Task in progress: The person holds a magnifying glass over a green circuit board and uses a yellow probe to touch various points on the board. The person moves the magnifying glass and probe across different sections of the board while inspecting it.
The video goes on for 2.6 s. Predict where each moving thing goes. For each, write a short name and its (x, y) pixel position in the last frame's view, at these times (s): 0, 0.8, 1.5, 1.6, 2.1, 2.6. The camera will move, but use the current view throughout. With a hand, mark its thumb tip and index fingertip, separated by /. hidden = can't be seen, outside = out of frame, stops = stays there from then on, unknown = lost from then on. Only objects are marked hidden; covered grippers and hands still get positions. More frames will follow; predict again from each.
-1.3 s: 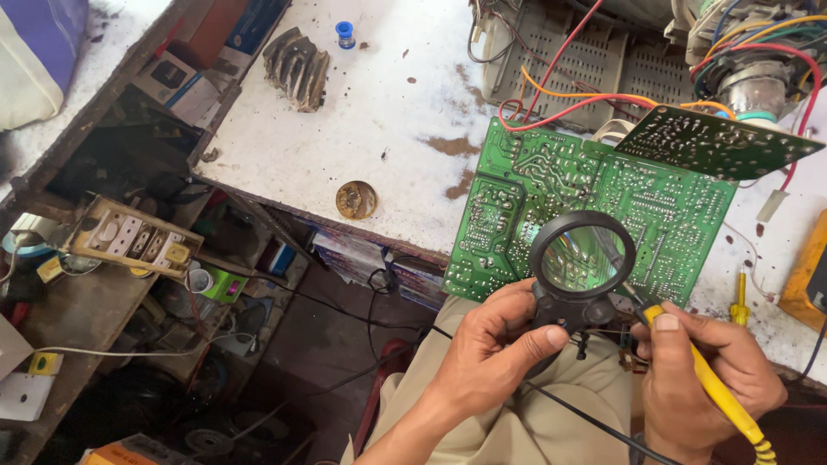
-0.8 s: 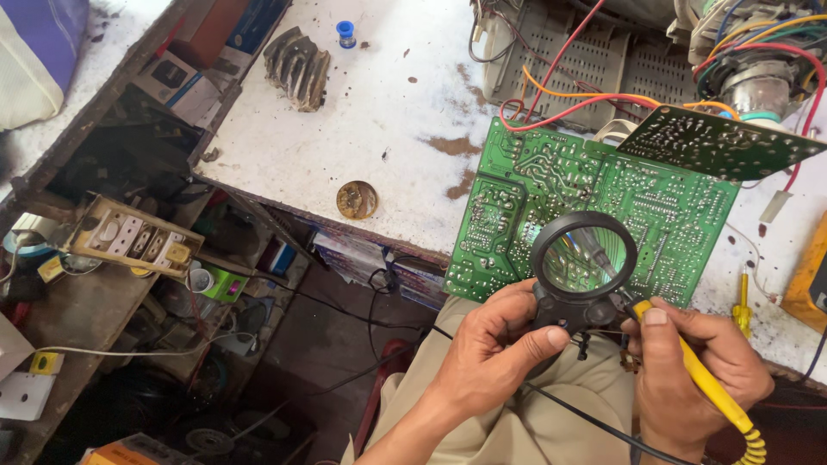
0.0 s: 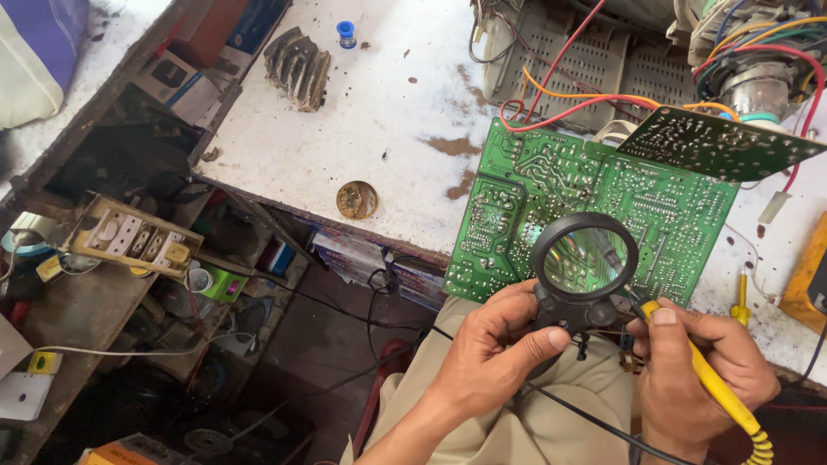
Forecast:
yellow soldering iron probe: (699, 363) (710, 366) (705, 361) (704, 359) (723, 371) (713, 376)
left hand: (563, 336)/(533, 344) (562, 338)/(527, 345) (561, 338)/(536, 343) (561, 338)/(536, 344) (563, 341)/(532, 349) (571, 335)/(551, 338)
right hand: (667, 311)/(663, 319) (678, 312)/(673, 323) (669, 307)/(667, 315) (671, 308)/(669, 315) (696, 315)/(692, 323) (687, 322)/(689, 324)

